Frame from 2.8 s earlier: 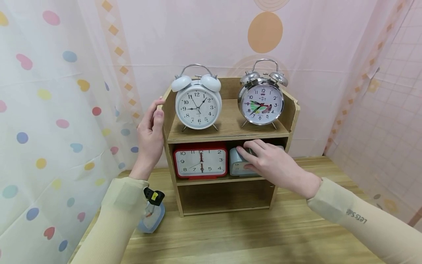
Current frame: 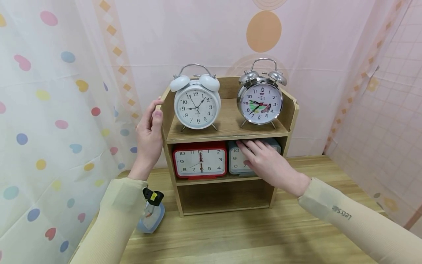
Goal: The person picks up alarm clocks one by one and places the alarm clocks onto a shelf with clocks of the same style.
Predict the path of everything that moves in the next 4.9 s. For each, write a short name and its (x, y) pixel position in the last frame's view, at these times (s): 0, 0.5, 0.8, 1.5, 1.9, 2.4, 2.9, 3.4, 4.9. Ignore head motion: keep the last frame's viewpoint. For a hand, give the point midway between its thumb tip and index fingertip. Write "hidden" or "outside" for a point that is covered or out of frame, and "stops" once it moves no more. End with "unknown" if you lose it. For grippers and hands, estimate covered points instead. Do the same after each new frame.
left hand: (154, 105) (155, 105) (154, 105) (154, 105) (140, 101) (134, 119) (137, 144) (138, 166) (139, 201)
right hand: (231, 151) (231, 151) (231, 151) (232, 156) (231, 159) (264, 132) (282, 129) (277, 133) (272, 141)

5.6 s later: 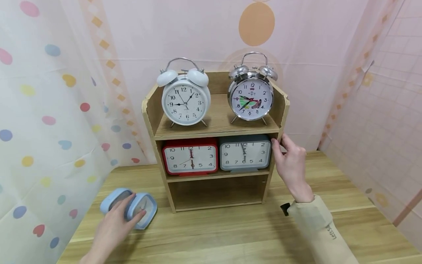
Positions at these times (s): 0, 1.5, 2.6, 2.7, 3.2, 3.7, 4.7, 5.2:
small light blue alarm clock: (142, 211) (140, 212) (158, 218) (160, 218) (171, 219) (184, 213) (195, 203) (196, 201)
left hand: (133, 201) (129, 201) (150, 209) (152, 209) (164, 209) (177, 204) (188, 193) (190, 192)

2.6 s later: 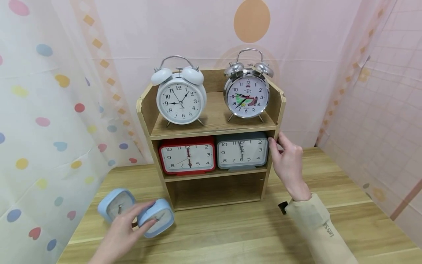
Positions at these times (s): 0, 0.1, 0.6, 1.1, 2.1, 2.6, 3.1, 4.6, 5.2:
small light blue alarm clock: (156, 218) (158, 219) (170, 219) (182, 212) (194, 202) (194, 200) (195, 199) (197, 195) (196, 195)
left hand: (148, 209) (150, 210) (162, 209) (175, 203) (186, 193) (188, 191) stops

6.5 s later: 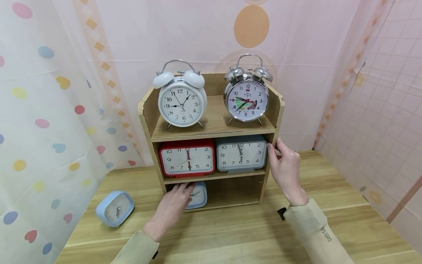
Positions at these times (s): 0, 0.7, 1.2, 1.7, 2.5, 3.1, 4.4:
left hand: (185, 190) (186, 194) (185, 201) (171, 207) (154, 208) (139, 206) (110, 197)

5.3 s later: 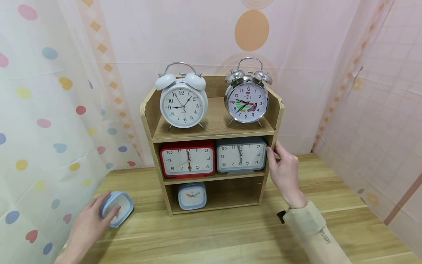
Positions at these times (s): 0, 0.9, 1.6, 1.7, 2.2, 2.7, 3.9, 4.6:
small light blue alarm clock: (117, 209) (117, 209) (118, 209) (119, 209) (123, 210) (130, 212) (146, 222) (160, 222)
left hand: (107, 197) (107, 197) (109, 198) (110, 199) (115, 201) (123, 204) (142, 213) (156, 215)

